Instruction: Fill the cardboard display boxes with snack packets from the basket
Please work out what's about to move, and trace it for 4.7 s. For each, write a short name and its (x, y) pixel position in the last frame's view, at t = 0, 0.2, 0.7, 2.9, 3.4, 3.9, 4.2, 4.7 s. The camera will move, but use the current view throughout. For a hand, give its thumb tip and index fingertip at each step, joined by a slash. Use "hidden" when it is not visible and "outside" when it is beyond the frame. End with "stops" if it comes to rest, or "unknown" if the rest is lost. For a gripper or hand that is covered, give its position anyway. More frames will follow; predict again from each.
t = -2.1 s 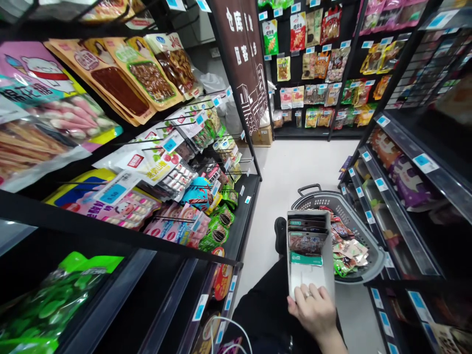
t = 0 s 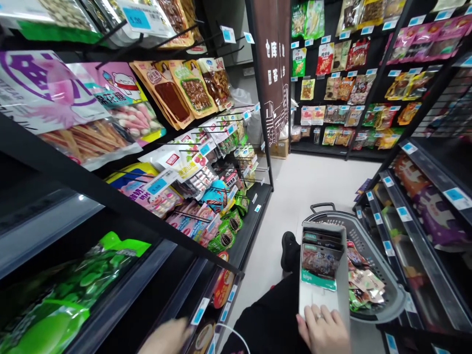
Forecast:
white and teal cardboard display box: (323, 272) (321, 272) (313, 269) (323, 273) stops
brown and teal meat snack packet: hidden hidden hidden (320, 267) (316, 267) (386, 289) (440, 326) (404, 282)
left hand: (216, 298)/(215, 300) (270, 281)/(269, 260) (302, 288)/(309, 264) (308, 291)/(310, 265) (310, 291)/(312, 267) (314, 295)/(310, 270) (313, 294)/(311, 274) (312, 293)/(311, 269)
right hand: (302, 313)/(306, 317) (301, 312)/(304, 315) (330, 270)/(317, 244) (398, 288)/(397, 294) (329, 256)/(321, 241) (396, 259)/(389, 263) (413, 257)/(408, 269) (429, 279)/(417, 273)

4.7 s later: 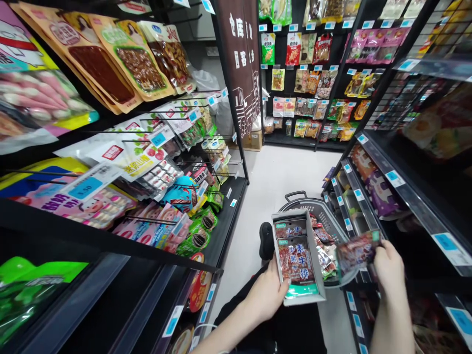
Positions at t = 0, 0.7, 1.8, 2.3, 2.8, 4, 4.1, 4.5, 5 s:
brown and teal meat snack packet: (296, 265) (296, 265) (294, 270) (379, 288) (367, 262) hidden hidden hidden hidden
brown and teal meat snack packet: hidden hidden hidden (291, 238) (291, 238) (289, 242) (296, 244) (300, 253) (303, 249)
right hand: (376, 246)/(368, 242) (343, 238)/(337, 233) (308, 245)/(300, 246) (377, 240)/(351, 242) (393, 255)/(391, 254) (301, 242)/(290, 242) (307, 244)/(295, 241) (308, 245)/(299, 237) (324, 244)/(314, 240)

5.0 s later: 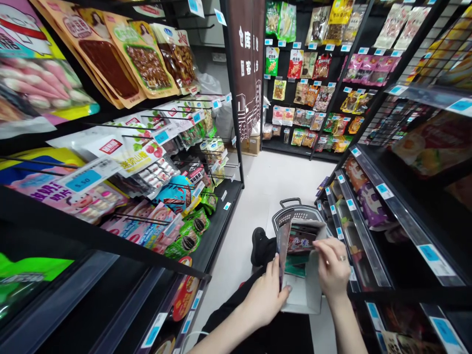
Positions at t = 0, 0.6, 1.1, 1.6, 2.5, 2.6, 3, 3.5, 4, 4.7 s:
white and teal cardboard display box: (299, 267) (288, 226) (283, 222) (277, 224) (295, 237) (295, 237) (290, 240) (293, 242) (293, 245) (296, 248)
brown and teal meat snack packet: (299, 255) (393, 316) (381, 321) (319, 275) hidden hidden hidden hidden hidden hidden
brown and teal meat snack packet: hidden (281, 217) (281, 217) (281, 217) (286, 237) (286, 236) (278, 247) (283, 250) (285, 247) (368, 291)
left hand: (287, 287)/(278, 255) (279, 245)/(283, 243) (273, 251)/(276, 238) (267, 247)/(273, 237) (275, 253)/(277, 233) (275, 253)/(276, 232) (269, 257)/(271, 234) (270, 259)/(272, 236) (275, 257)/(273, 237) (277, 254)/(277, 237)
right hand: (320, 250)/(311, 245) (377, 263)/(366, 270) (390, 285)/(386, 289) (342, 266)/(340, 272) (292, 234)/(297, 217) (290, 233)/(296, 215) (293, 237)/(290, 227) (286, 243)/(289, 228) (300, 234)/(298, 232) (373, 250)/(355, 243)

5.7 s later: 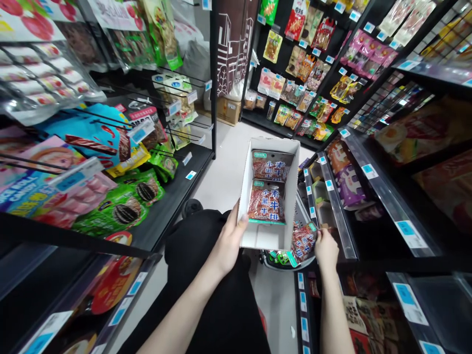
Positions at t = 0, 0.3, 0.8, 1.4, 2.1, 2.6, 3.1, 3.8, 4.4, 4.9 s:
white and teal cardboard display box: (269, 195) (273, 198) (287, 208) (286, 210) (280, 206) (282, 208) (285, 210) (286, 220) stops
brown and teal meat snack packet: (267, 203) (267, 203) (274, 212) (270, 219) (346, 227) hidden hidden hidden hidden hidden
brown and teal meat snack packet: (270, 167) (270, 167) (270, 167) (270, 167) (270, 167) (270, 167) (270, 167) (289, 200) (346, 221) (384, 249)
left hand: (248, 211)/(246, 195) (251, 213)/(248, 195) (261, 225)/(259, 204) (262, 227)/(260, 206) (255, 218)/(251, 200) (257, 220)/(252, 202) (261, 222)/(255, 203) (263, 230)/(260, 210) (262, 228)/(259, 209) (261, 226)/(259, 208)
right hand: (319, 233)/(316, 233) (317, 228)/(314, 226) (271, 221)/(277, 209) (263, 228)/(256, 217) (352, 244)/(349, 232) unknown

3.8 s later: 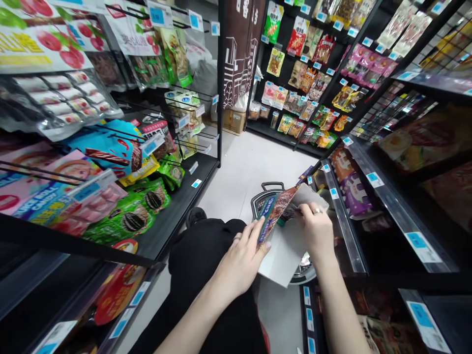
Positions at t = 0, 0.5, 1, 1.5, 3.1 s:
brown and teal meat snack packet: (292, 210) (349, 235) (392, 264) hidden hidden
brown and teal meat snack packet: hidden (294, 202) (294, 202) (294, 202) (429, 274)
right hand: (303, 211)/(299, 211) (374, 219)/(373, 222) (355, 225)/(352, 231) unknown

